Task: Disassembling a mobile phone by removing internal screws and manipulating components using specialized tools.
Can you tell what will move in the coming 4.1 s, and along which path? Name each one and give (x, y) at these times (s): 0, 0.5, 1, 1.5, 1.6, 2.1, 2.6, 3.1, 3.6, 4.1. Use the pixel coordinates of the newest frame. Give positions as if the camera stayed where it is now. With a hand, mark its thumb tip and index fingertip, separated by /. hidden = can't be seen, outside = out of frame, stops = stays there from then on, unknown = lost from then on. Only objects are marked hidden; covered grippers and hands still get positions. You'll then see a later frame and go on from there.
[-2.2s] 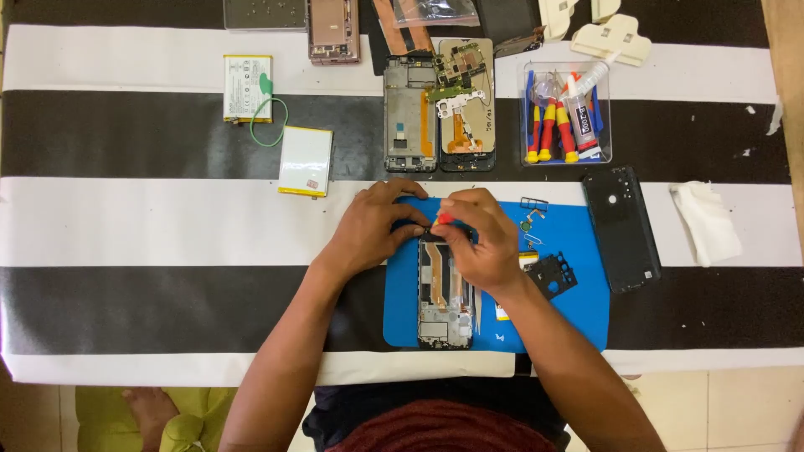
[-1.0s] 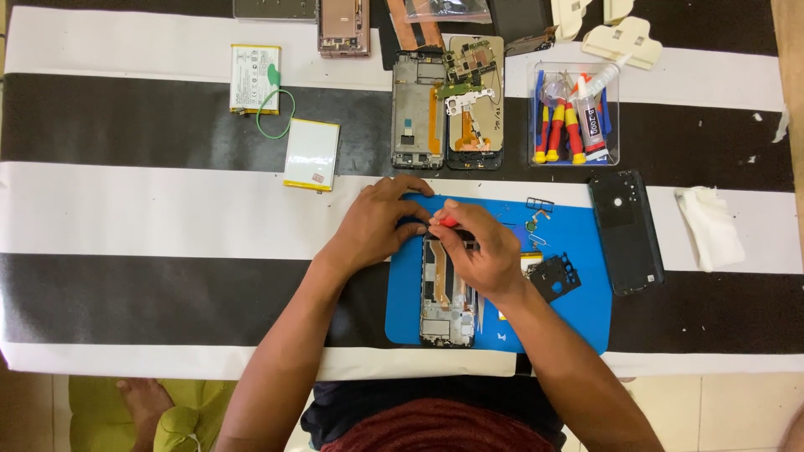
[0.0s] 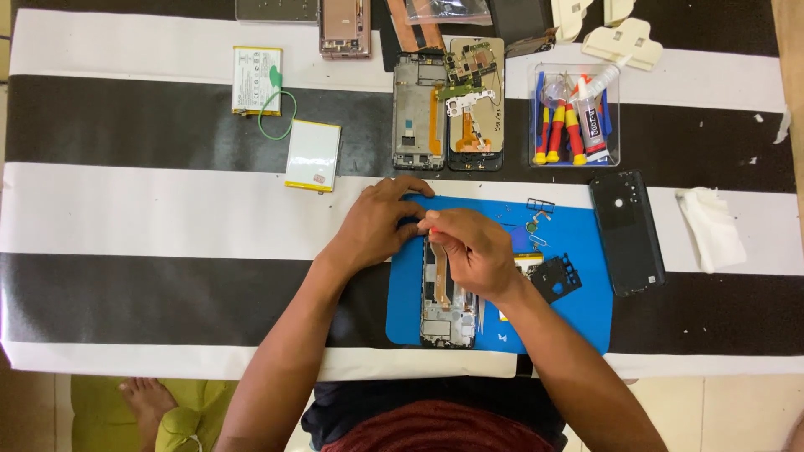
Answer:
right hand: (431, 231)/(425, 212) (439, 237)/(440, 224) (437, 236)/(420, 227) (439, 232)/(428, 223) (441, 232)/(430, 221) (432, 236)/(425, 231) (429, 242)/(409, 246) (433, 243)/(414, 243) (423, 262)/(417, 248) (438, 246)/(426, 244)

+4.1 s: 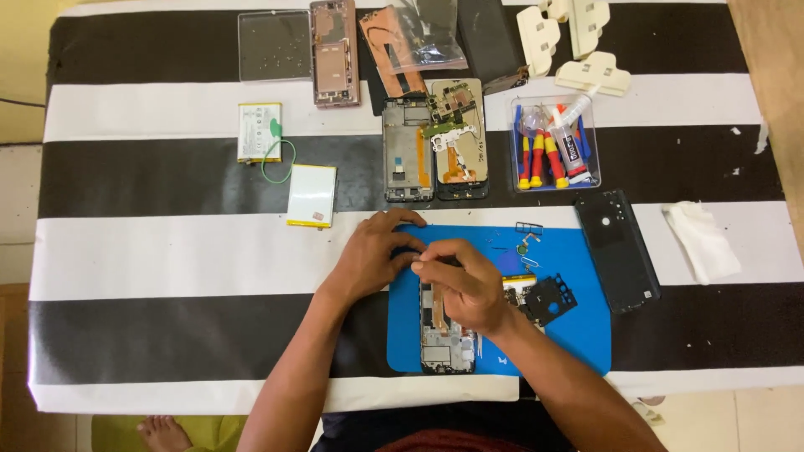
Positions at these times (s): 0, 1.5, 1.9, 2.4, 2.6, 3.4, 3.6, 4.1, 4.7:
red and yellow precision screwdriver: hidden (435, 253) (433, 256) (525, 217) (525, 230) (519, 232) (513, 234) (539, 224) (579, 210)
left hand: (419, 253)/(424, 252) (419, 253)/(423, 251) (420, 253)/(421, 250) (419, 253)/(423, 250) (426, 255)/(428, 249) (440, 264)/(438, 249) (440, 263)/(439, 248) stops
right hand: (427, 271)/(414, 269) (434, 263)/(436, 236) (431, 263)/(428, 242) (534, 219)/(567, 178) (531, 232)/(558, 195) (526, 231)/(552, 200) (520, 231)/(545, 200) (551, 219)/(584, 192) (592, 202)/(629, 175)

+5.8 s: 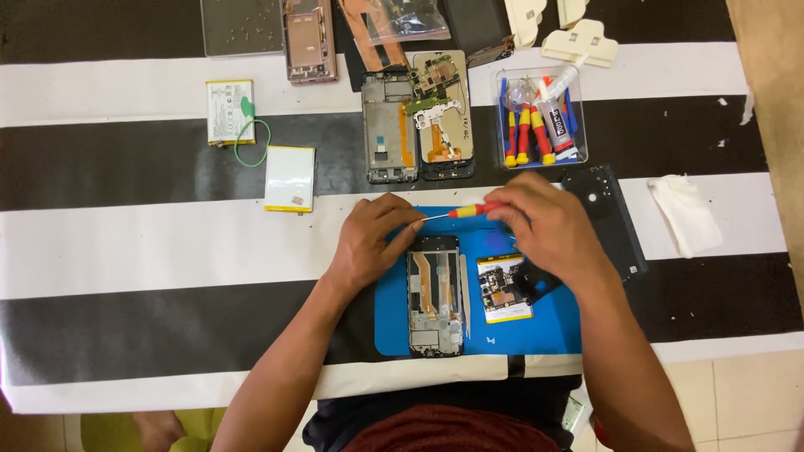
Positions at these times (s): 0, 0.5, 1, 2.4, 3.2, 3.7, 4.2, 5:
red and yellow precision screwdriver: (470, 211) (456, 187) stops
left hand: (422, 220)/(424, 222) (406, 206)/(411, 205) (401, 201)/(407, 195) (399, 207)/(406, 197) (398, 206)/(403, 195) (398, 206)/(404, 196) (399, 201)/(406, 197) (399, 200)/(406, 196)
right hand: (490, 204)/(487, 200) (476, 181)/(479, 180) (516, 188)/(515, 179) (545, 308)/(532, 252) (547, 303)/(549, 249) (514, 312)/(519, 266) (525, 247)/(520, 222) (527, 237)/(526, 224)

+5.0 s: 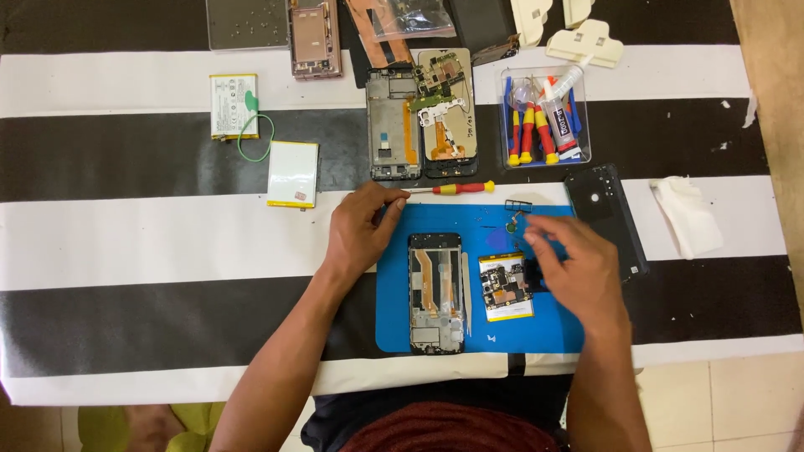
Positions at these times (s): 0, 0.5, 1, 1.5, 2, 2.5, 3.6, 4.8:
metal tweezers: (467, 291) (467, 291) (466, 285) (498, 271) (495, 231) (481, 212) (479, 198) (489, 203)
left hand: (401, 197)/(408, 193) (400, 198)/(408, 193) (404, 199)/(410, 194) (405, 202)/(411, 198) (414, 214)/(420, 207) (434, 242)/(433, 221) (428, 248)/(426, 232) (431, 246)/(429, 230)
right hand: (528, 235)/(527, 222) (472, 268)/(476, 266) (461, 303)/(476, 305) (496, 280)/(503, 279) (487, 254)/(516, 230) (471, 228)/(479, 224) (468, 208)/(474, 189) (477, 212)/(488, 193)

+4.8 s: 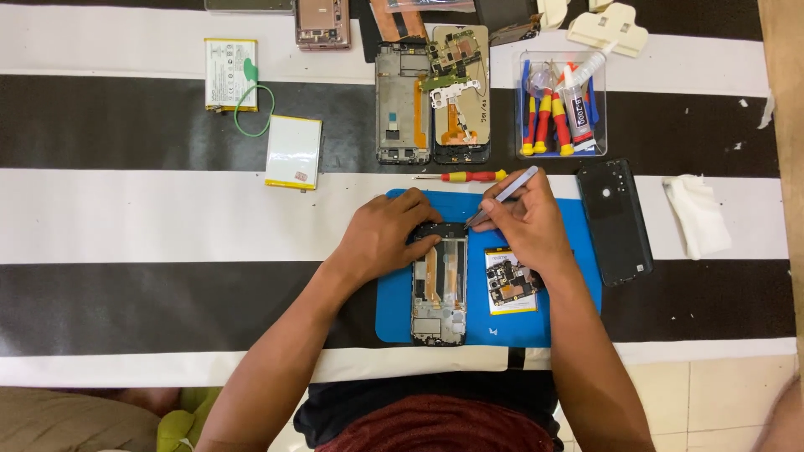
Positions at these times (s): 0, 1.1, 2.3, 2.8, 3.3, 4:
red and yellow precision screwdriver: (462, 176) (462, 176) (463, 174) (538, 202) (511, 207) (512, 213)
metal tweezers: (502, 196) (514, 217) (411, 201) (419, 204) stops
left hand: (437, 237)/(436, 221) (438, 236)/(438, 222) (408, 211)/(416, 201) stops
right hand: (487, 203)/(500, 184) (497, 225)/(509, 212) (487, 180)/(488, 170) (547, 197)/(558, 190) (497, 211)/(516, 173) (507, 215)/(538, 185)

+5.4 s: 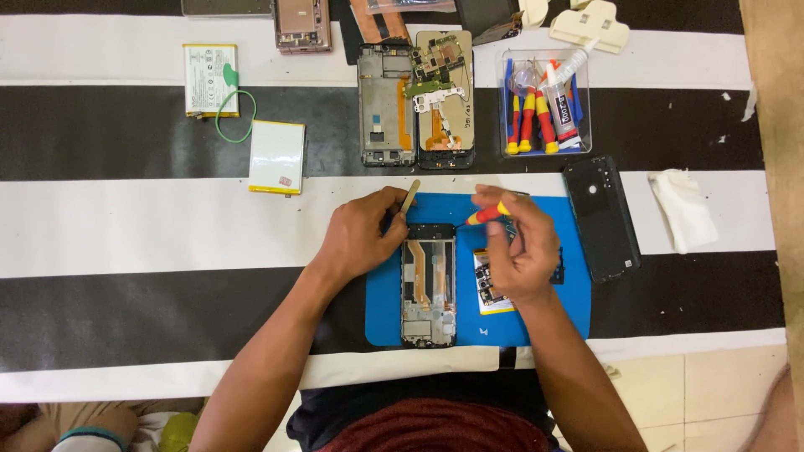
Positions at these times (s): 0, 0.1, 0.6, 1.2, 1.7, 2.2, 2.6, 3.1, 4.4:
red and yellow precision screwdriver: (484, 215) (487, 214) (484, 216) (486, 221) (490, 213) (511, 204) (492, 215) (501, 214) (486, 229)
left hand: (401, 215)/(406, 200) (399, 215)/(406, 200) (400, 215)/(405, 198) (399, 216)/(405, 200) (400, 216)/(406, 200) (400, 215)/(406, 200) (400, 210)/(407, 194) (398, 197)/(407, 178) (396, 203)/(408, 184)
right hand: (486, 217)/(496, 192) (477, 218)/(510, 193) (485, 218)/(498, 197) (482, 222)/(502, 206) (497, 216)/(512, 192) (515, 203)/(548, 174) (490, 204)/(501, 172) (502, 209)/(529, 178) (494, 225)/(502, 216)

